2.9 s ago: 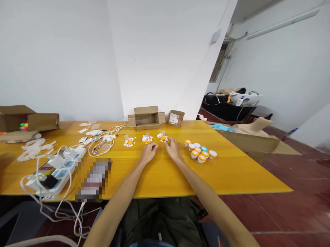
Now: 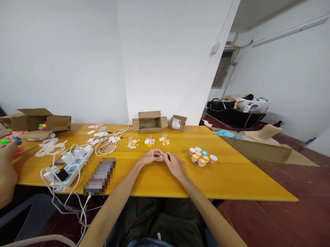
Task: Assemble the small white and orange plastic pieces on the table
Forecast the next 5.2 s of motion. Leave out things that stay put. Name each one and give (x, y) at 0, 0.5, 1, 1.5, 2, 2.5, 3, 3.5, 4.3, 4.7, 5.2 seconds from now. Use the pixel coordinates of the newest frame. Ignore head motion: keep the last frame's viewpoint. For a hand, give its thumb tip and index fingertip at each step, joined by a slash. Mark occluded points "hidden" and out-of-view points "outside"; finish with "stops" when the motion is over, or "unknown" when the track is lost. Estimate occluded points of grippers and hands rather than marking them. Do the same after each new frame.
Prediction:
left hand: (165, 161)/(163, 157) (164, 156)/(161, 155) (163, 149)/(158, 156) (163, 151)/(159, 157) (165, 156)/(163, 155) (164, 152)/(157, 159) (165, 154)/(162, 156) (165, 155)/(162, 156) (157, 146)/(155, 150) (159, 154)/(159, 152) (157, 153)/(158, 146)
right hand: (162, 153)/(164, 160) (162, 153)/(162, 156) (160, 159)/(160, 157) (160, 160)/(162, 158) (159, 158)/(161, 157) (160, 160)/(161, 157) (159, 158)/(161, 157) (160, 158)/(161, 156) (163, 157)/(165, 153) (163, 157)/(165, 154) (160, 159)/(162, 156)

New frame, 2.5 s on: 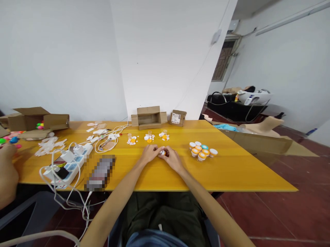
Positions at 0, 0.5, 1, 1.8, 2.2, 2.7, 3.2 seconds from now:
left hand: (164, 148)/(157, 154) (165, 150)/(162, 151) (165, 150)/(162, 151) (157, 142)/(155, 146) (158, 149)/(159, 148) (156, 148)/(157, 142) (163, 151)/(162, 149)

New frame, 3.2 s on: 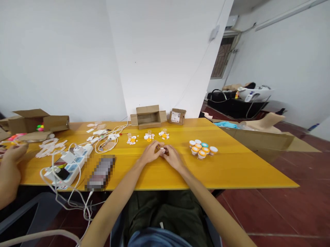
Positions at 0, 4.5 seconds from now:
right hand: (160, 153)/(159, 150) (173, 231)/(165, 227)

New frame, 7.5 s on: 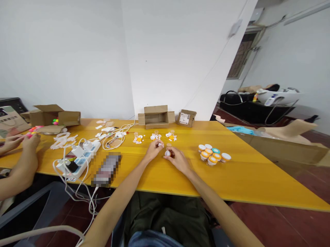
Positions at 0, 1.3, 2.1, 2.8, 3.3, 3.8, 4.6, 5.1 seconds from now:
left hand: (164, 146)/(163, 145) (171, 152)/(169, 148) (171, 153)/(169, 150) (171, 153)/(169, 150) (170, 150)/(169, 149) (162, 148)/(163, 150) (170, 149)/(168, 149) (171, 151)/(169, 147)
right hand: (164, 155)/(165, 153) (170, 148)/(169, 153) stops

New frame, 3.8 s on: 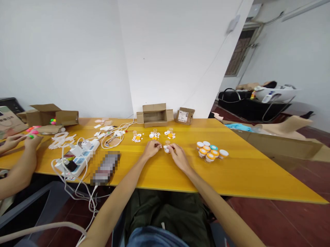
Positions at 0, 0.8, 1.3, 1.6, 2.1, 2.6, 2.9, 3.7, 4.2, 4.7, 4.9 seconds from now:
left hand: (161, 146)/(162, 148) (168, 146)/(167, 147) (169, 148)/(168, 145) (169, 149)/(168, 147) (169, 149)/(168, 146) (161, 144)/(163, 145) (157, 147)/(161, 149) (157, 148)/(162, 150) (160, 152)/(164, 151) stops
right hand: (167, 146)/(167, 151) (167, 147)/(164, 148) (167, 146)/(166, 150) (168, 146)/(167, 152) (168, 144)/(168, 153) (163, 149)/(164, 155) (161, 154)/(161, 156) (162, 153)/(161, 154) (167, 150)/(166, 153) (166, 148)/(164, 143) (164, 149)/(163, 146)

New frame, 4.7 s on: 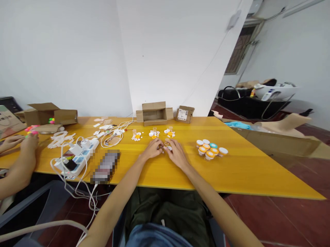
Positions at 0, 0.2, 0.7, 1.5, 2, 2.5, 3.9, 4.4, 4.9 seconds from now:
left hand: (161, 149)/(164, 148) (161, 149)/(164, 148) (161, 147)/(163, 147) (163, 148)/(163, 141) (160, 143)/(160, 140) (157, 143)/(160, 140) (164, 155)/(168, 146) stops
right hand: (165, 147)/(163, 142) (164, 148)/(162, 144) (163, 149)/(160, 145) (167, 149)/(164, 144) (168, 150)/(165, 147) (166, 151)/(163, 146) (165, 149)/(166, 148) (167, 144)/(168, 149) (169, 142)/(170, 147)

